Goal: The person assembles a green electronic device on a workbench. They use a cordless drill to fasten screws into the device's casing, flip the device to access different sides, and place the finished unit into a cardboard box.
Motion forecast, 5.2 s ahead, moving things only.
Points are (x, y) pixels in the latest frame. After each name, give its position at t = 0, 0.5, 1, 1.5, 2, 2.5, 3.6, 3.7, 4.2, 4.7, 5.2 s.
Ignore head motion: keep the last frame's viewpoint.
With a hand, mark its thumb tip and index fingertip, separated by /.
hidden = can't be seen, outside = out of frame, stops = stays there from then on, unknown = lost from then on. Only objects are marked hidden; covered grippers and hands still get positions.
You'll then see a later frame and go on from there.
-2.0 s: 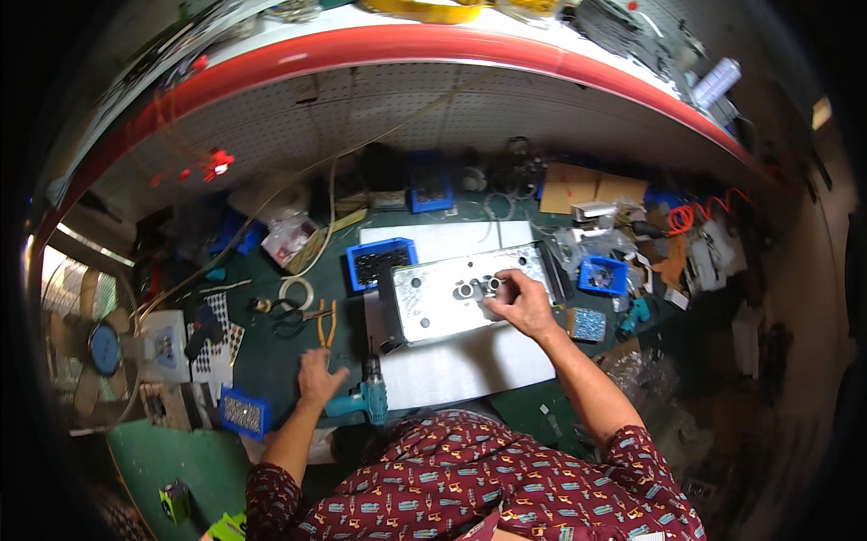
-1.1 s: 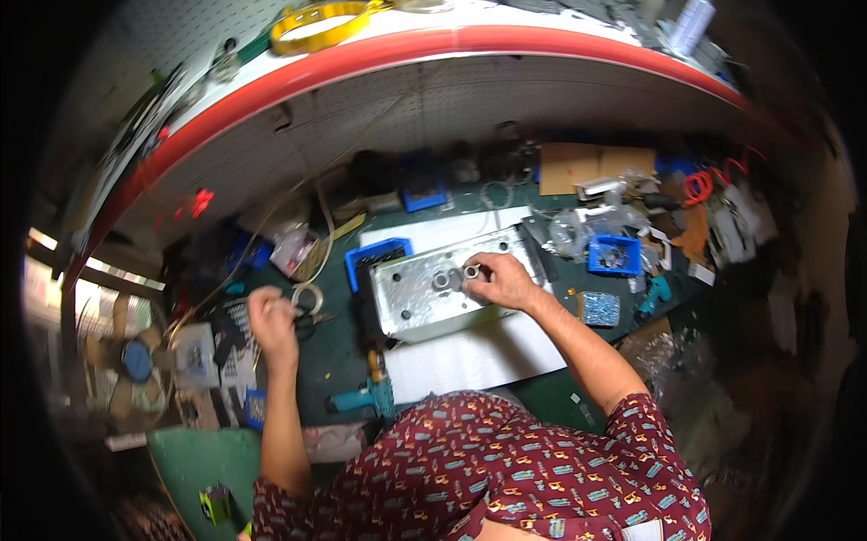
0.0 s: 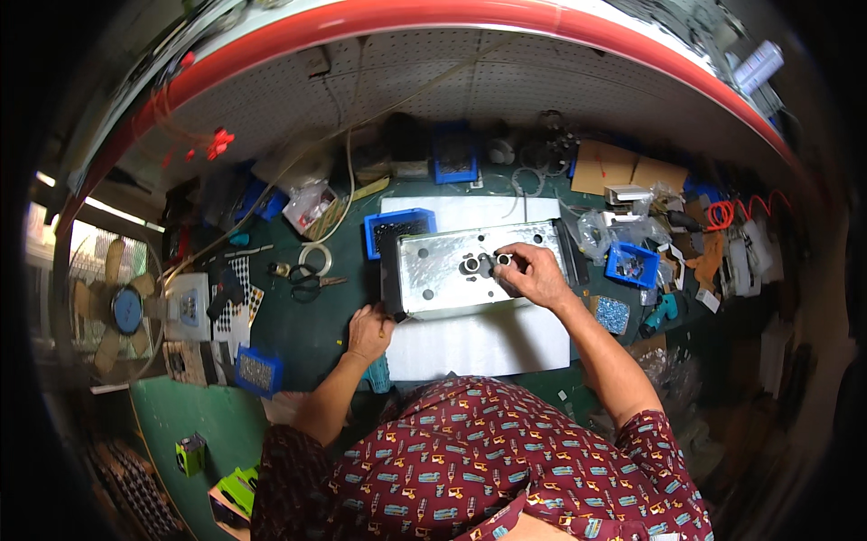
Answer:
yellow-handled pliers: (367, 309) (321, 267) (463, 237) (476, 238) (485, 233) (489, 249) (492, 296) (464, 296) (315, 317) (334, 336) (334, 336)
left hand: (386, 319)/(386, 311) (296, 255)/(287, 229) (444, 214)/(449, 189) (474, 222)/(470, 205) (487, 217)/(481, 205) (502, 238)/(491, 235) (501, 318)/(504, 301) (447, 312)/(440, 278) (319, 301)/(317, 309) (312, 297)/(304, 280) (313, 310)/(305, 304)
right hand: (500, 270)/(501, 255) (499, 271)/(494, 256) (492, 265)/(487, 250) (488, 262)/(485, 247) (488, 261)/(483, 246) (488, 267)/(486, 250) (498, 269)/(496, 249) (497, 267)/(494, 248) (506, 276)/(510, 252) (503, 289)/(511, 270) (492, 292)/(498, 290)

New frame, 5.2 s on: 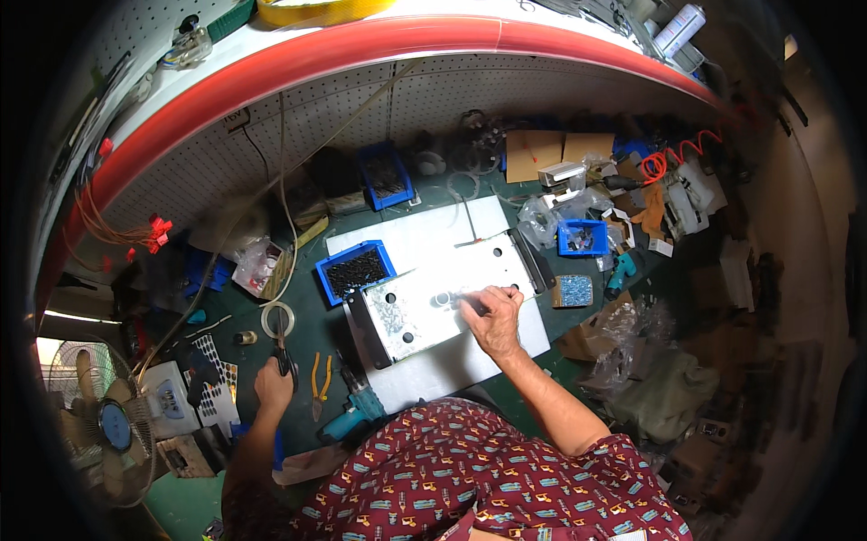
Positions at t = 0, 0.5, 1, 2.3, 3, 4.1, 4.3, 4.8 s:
green device with metal base and black handle: (444, 300) (444, 300) (444, 300) (453, 312) (450, 309) (458, 319) stops
black-handled scissors: (283, 354) (414, 339) (422, 326) (458, 254) (457, 249) (458, 262) stops
left hand: (291, 369)/(280, 365) (412, 373)/(400, 373) (421, 356)/(403, 361) (444, 276)/(436, 268) (439, 275)/(433, 269) (442, 280)/(428, 282) (439, 287)/(431, 283) (445, 281)/(434, 282)
right hand: (462, 306)/(466, 302) (456, 298)/(461, 294) (454, 301)/(455, 295) (468, 318)/(471, 316) (458, 319)/(461, 316) (454, 330)/(453, 336) (454, 329)/(454, 337) (456, 322)/(452, 330)

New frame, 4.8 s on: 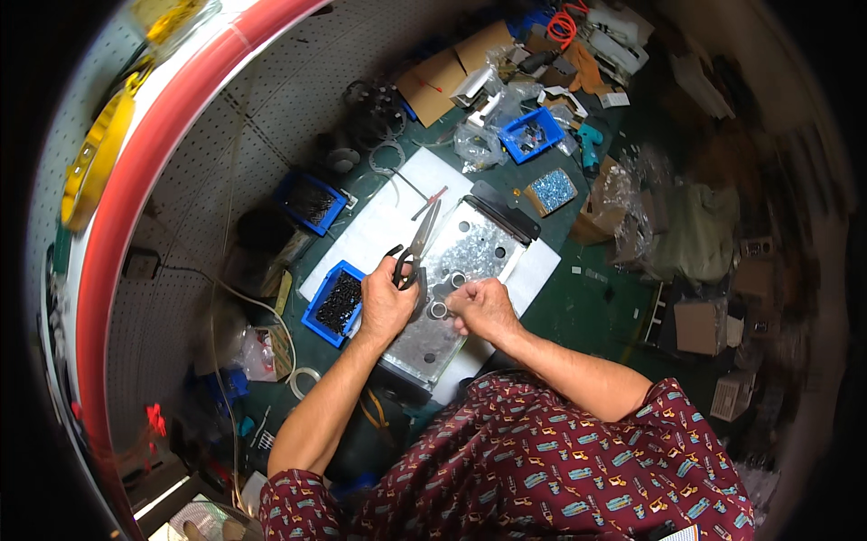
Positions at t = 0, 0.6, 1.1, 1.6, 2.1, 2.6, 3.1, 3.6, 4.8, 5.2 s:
green device with metal base and black handle: (448, 293) (449, 305) (446, 302) (449, 303) (437, 298) (446, 305) (478, 312) (465, 305) (440, 259) (464, 296)
black-handled scissors: (416, 249) (362, 395) (362, 405) (362, 415) stops
left hand: (414, 269)/(405, 276) (375, 405)/(364, 412) (365, 386)/(352, 378) (389, 350)/(386, 344) (378, 359)/(365, 345) (370, 387)/(385, 375) (420, 371)/(451, 347) (393, 353)/(424, 328) (341, 343)/(360, 305) (388, 351)/(405, 332)
right hand: (449, 299)/(450, 309) (462, 303)/(462, 303) (465, 301)/(457, 297) (498, 238)/(487, 212) (483, 225)/(471, 202) (505, 196)/(487, 218) (516, 236)/(506, 270) (494, 216)/(482, 261) (522, 138)/(480, 159) (504, 215)/(488, 224)

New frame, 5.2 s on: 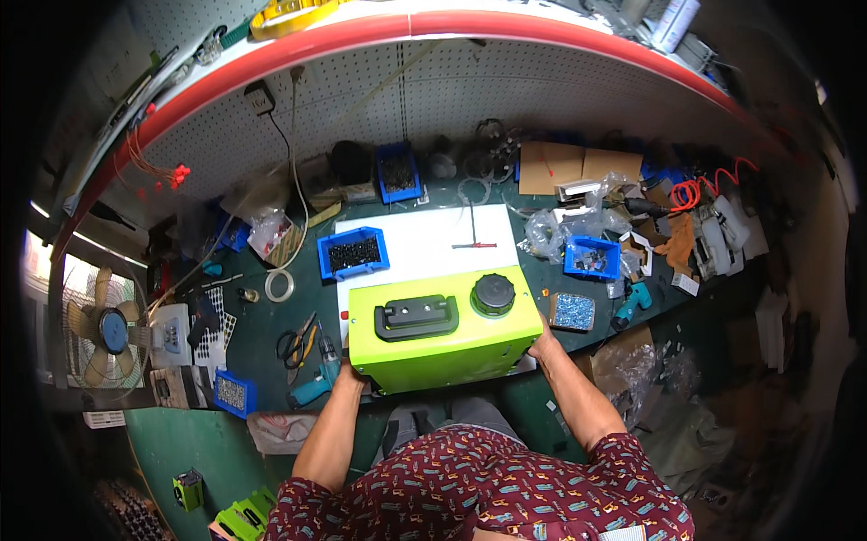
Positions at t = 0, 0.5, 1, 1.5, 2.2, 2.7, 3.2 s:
green device with metal base and black handle: (440, 329) (454, 345) (443, 341) (432, 342) (372, 412) (270, 495) (220, 507)
left hand: (353, 318)/(378, 317) (358, 313)/(390, 315) (368, 368)/(384, 362) (381, 481)/(390, 481) (424, 498)/(426, 498) outside outside
right hand: (520, 296)/(504, 295) (515, 297)/(503, 294) (500, 325)/(501, 314) (452, 321)/(450, 319) (340, 380)/(358, 383) (213, 471)/(232, 473) (185, 494)/(195, 494)

